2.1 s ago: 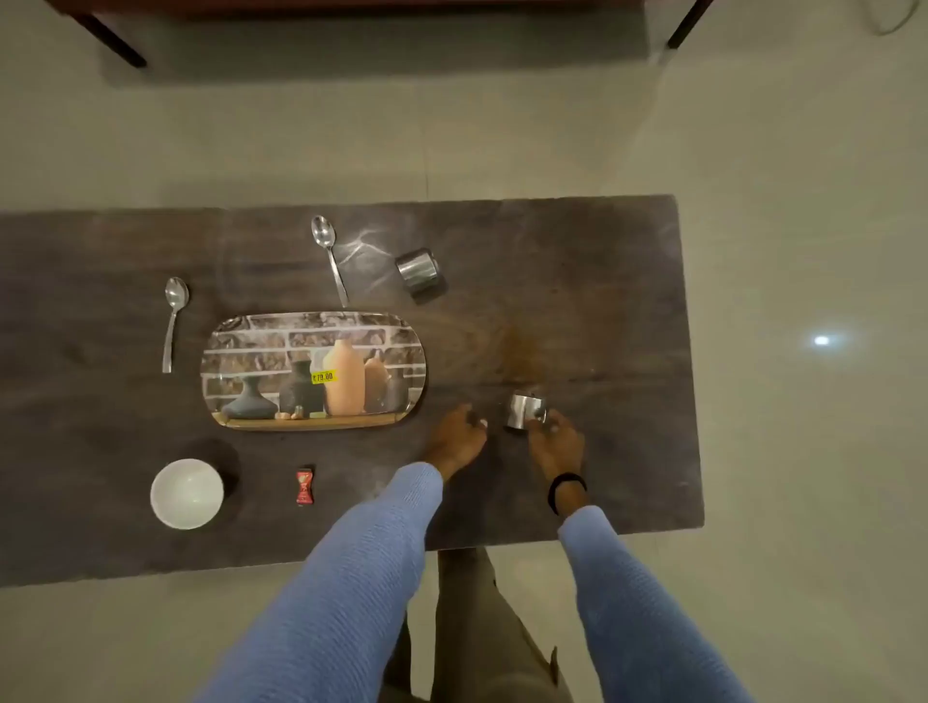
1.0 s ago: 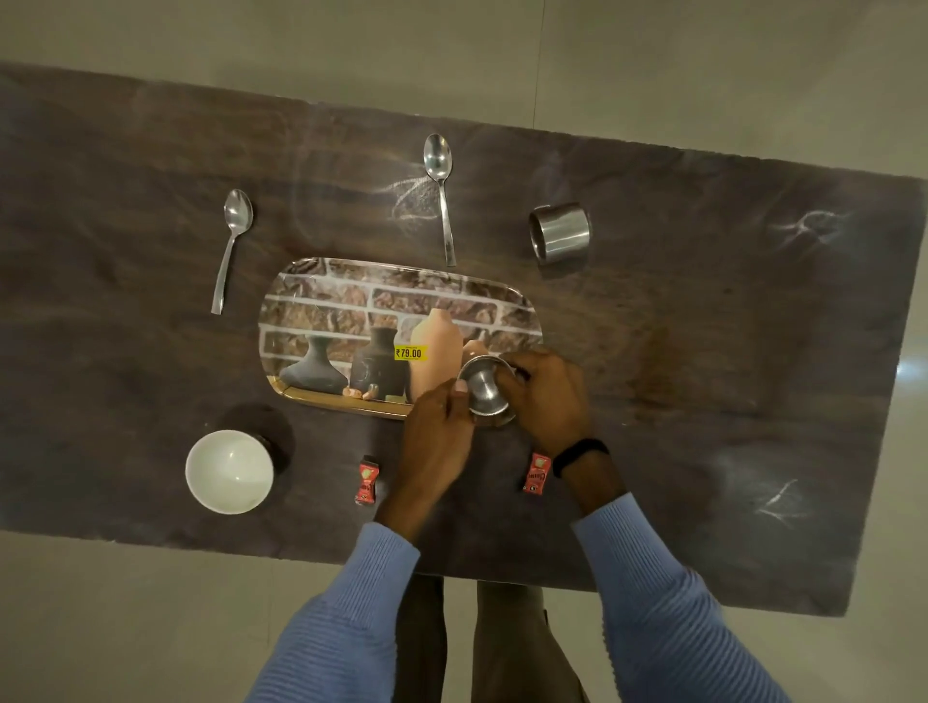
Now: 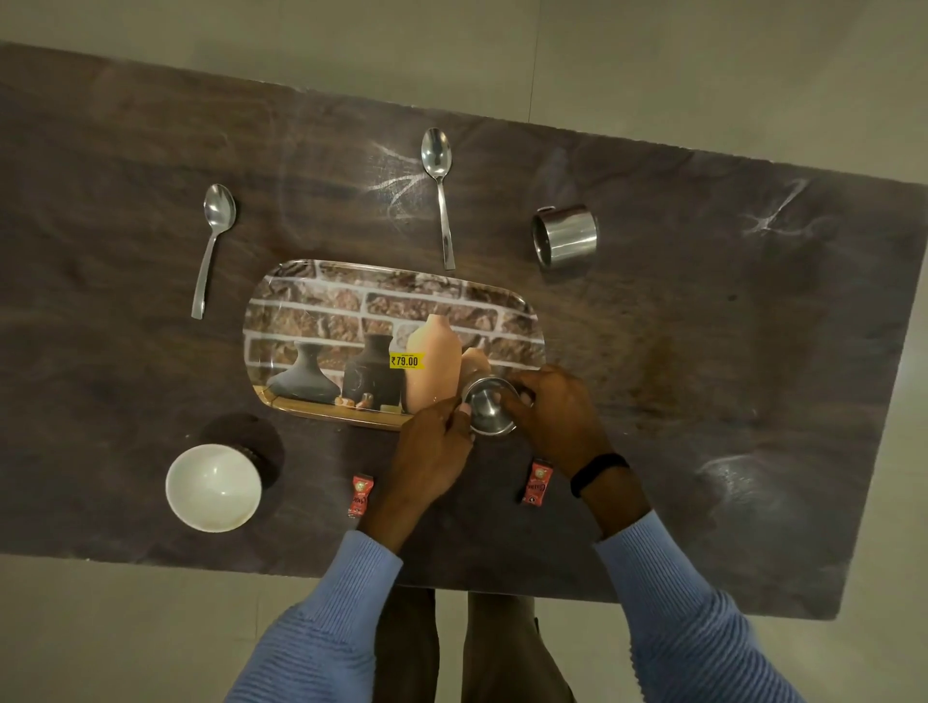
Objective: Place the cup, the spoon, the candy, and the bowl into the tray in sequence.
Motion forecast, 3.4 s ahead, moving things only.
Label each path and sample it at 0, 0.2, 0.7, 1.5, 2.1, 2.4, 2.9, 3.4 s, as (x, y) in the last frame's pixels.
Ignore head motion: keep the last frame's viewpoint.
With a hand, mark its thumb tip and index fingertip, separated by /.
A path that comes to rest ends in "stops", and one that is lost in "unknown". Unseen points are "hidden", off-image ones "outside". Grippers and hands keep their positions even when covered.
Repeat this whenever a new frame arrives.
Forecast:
small steel cup: (566, 236) (566, 236) (566, 236) (520, 300) (495, 330) (502, 340) stops
left hand: (463, 403)/(478, 426) (467, 404)/(481, 428) (482, 285)/(484, 276) (498, 274)/(516, 277) (497, 300)/(509, 306) (505, 311)/(519, 306) (464, 303)/(473, 298) (406, 181)/(406, 180)
right hand: (499, 387)/(507, 400) (506, 392)/(511, 392) (575, 274)/(606, 260) (539, 295)/(533, 323) (499, 341)/(500, 362) (511, 347)/(516, 372) (536, 331)/(558, 378) (444, 227)/(451, 240)

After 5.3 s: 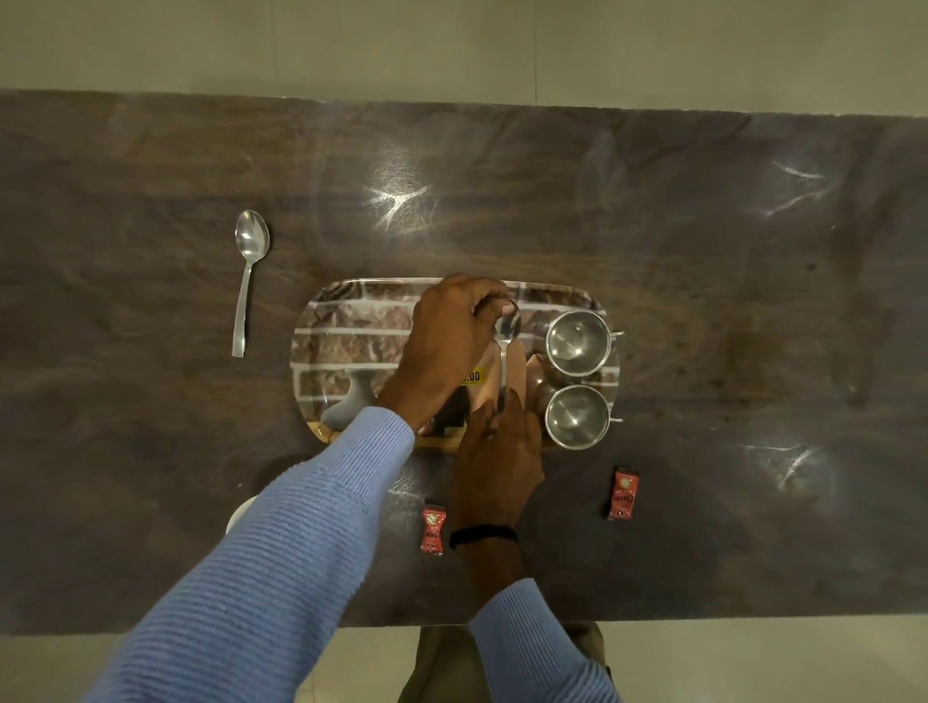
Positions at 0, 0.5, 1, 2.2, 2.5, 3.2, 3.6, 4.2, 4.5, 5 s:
steel spoon: (246, 278) (244, 280) (256, 280) (445, 352) stops
red wrapped candy: (624, 494) (624, 494) (624, 494) (624, 494) (624, 494) (624, 494) (624, 494) (583, 502) (501, 502) (402, 432)
left hand: (497, 300)/(503, 292) (239, 229)/(237, 222) (255, 220)/(254, 221) (442, 303)/(441, 300) (442, 305)/(442, 304) (442, 356)/(437, 345) (595, 506)/(585, 490) (586, 507)/(564, 480) (499, 499)/(502, 494) (390, 418)/(393, 416)

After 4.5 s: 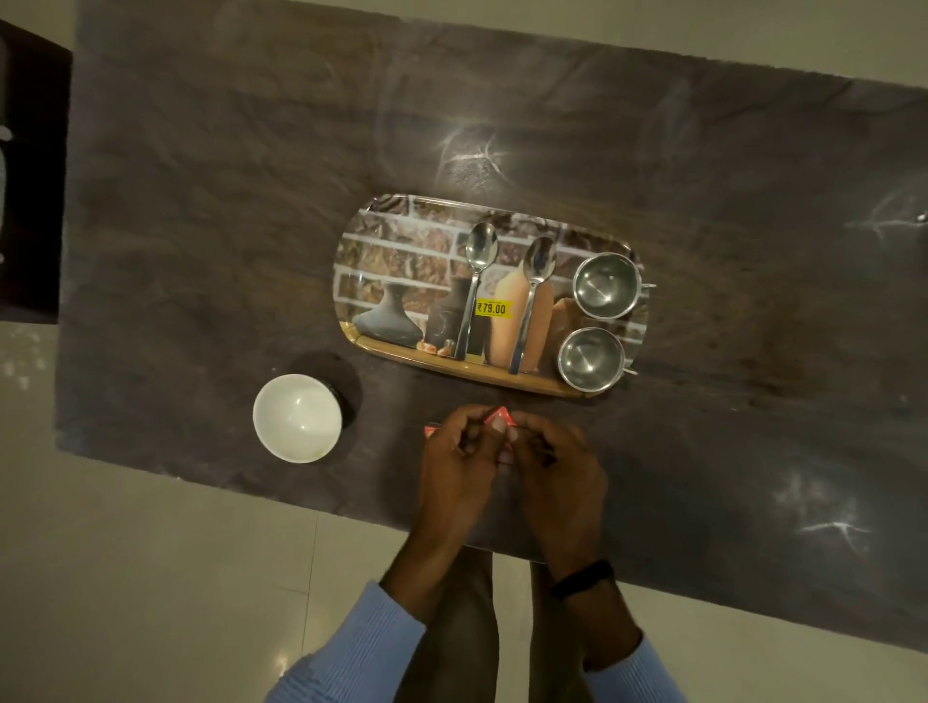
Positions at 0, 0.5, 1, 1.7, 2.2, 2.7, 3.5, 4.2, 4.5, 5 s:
red wrapped candy: (502, 423) (432, 339) (485, 351) (493, 351) (502, 355) stops
red wrapped candy: (431, 432) (431, 432) (431, 432) (431, 432) (439, 438) (449, 413) (493, 298) (512, 301) stops
white bowl: (297, 417) (297, 417) (297, 417) (297, 417) (297, 417) (297, 417) (297, 417) (297, 417) (296, 417) (313, 391)
left hand: (500, 419)/(504, 417) (414, 327)/(417, 328) (457, 347)/(459, 344) (421, 353)/(423, 360) unknown
right hand: (514, 432)/(521, 424) (434, 331)/(425, 329) (489, 340)/(488, 336) (501, 346)/(496, 340) (447, 465)/(448, 460) (462, 427)/(457, 414) (521, 294)/(512, 289) (407, 367)/(408, 368) (335, 401)/(355, 377) (356, 373)/(347, 370)

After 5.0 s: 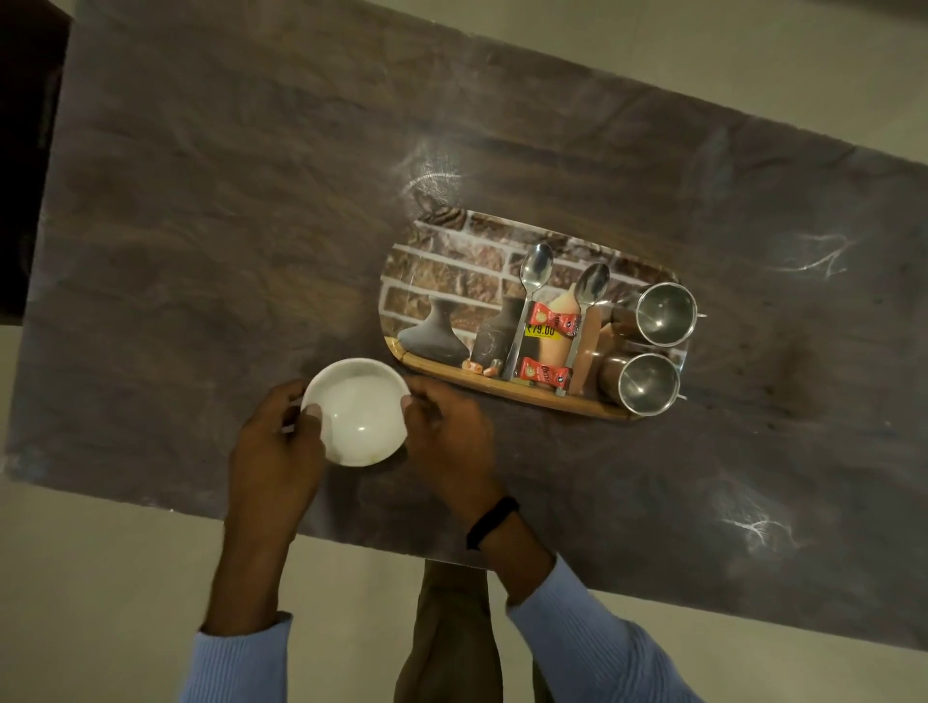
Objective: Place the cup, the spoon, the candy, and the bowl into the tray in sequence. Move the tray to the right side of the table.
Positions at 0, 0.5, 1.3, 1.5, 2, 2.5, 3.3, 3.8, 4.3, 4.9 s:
white bowl: (358, 412) (449, 301) outside stops
printed serving tray: (536, 315) (536, 315) (536, 315) (536, 315) (538, 317) (557, 330) (840, 424) outside stops
left hand: (310, 407)/(310, 386) (400, 283)/(407, 262) (384, 227)/(396, 257) (381, 225)/(408, 260) (406, 229)/(426, 258) (438, 237)/(441, 261) (913, 256)/(829, 279) outside outside outside
right hand: (411, 394)/(397, 390) (497, 302)/(485, 285) (570, 427)/(560, 419) (755, 404)/(737, 404) (683, 343)/(675, 334) (698, 376)/(695, 361) (900, 557)/(914, 550) outside outside outside

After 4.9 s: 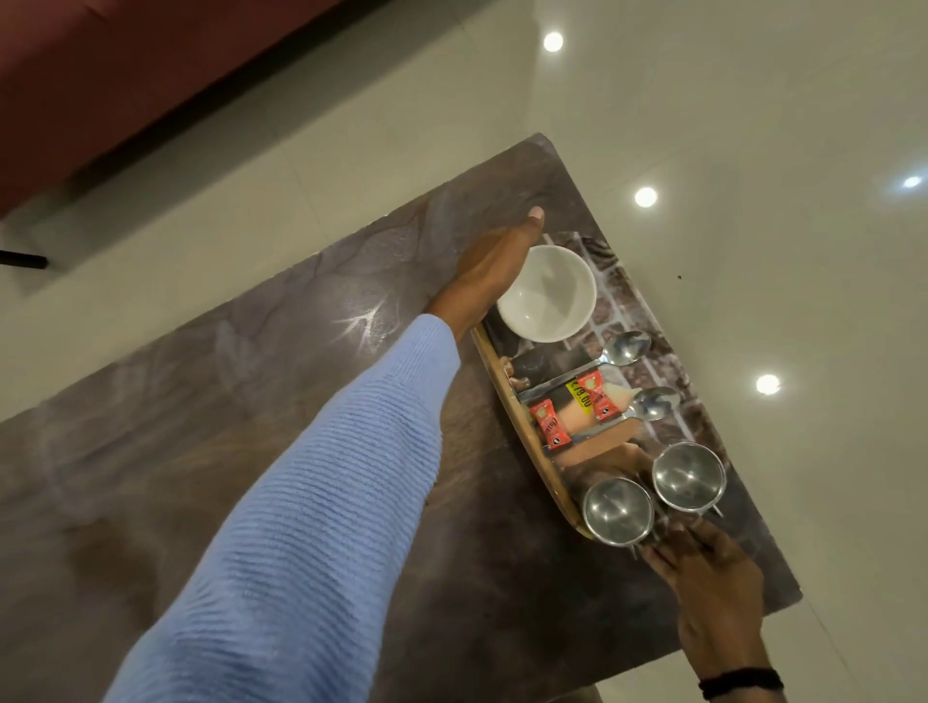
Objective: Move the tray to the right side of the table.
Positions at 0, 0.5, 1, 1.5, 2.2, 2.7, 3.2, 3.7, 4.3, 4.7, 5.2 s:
left hand: (540, 207)/(541, 246) (434, 403)/(442, 399) outside outside outside outside outside outside outside outside outside

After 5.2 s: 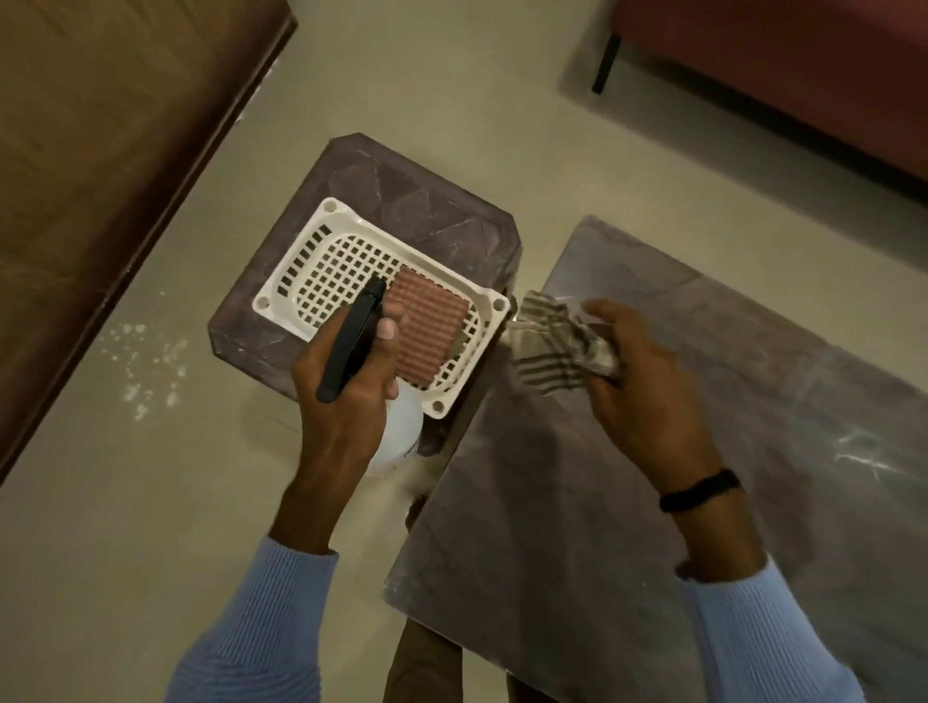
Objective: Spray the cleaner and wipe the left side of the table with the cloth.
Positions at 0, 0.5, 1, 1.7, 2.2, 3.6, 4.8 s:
white spray bottle with black trigger: (380, 406) (535, 451) (550, 468) (553, 456) (565, 458) (528, 479) (520, 484)
beige checked cloth: (560, 345) (616, 425) (651, 425) (684, 432) (684, 432) (639, 380) (590, 348)
left hand: (385, 323)/(395, 318) (577, 362)/(582, 366) (597, 379)/(596, 388) (616, 355)/(603, 386) (621, 355)/(618, 391) (562, 368)/(558, 398) (549, 377)/(552, 401)
right hand: (578, 353)/(585, 309) (571, 490)/(595, 446) (614, 418)/(646, 384) (654, 422)/(684, 392) (654, 422)/(684, 392) (604, 386)/(618, 344) (553, 373)/(560, 325)

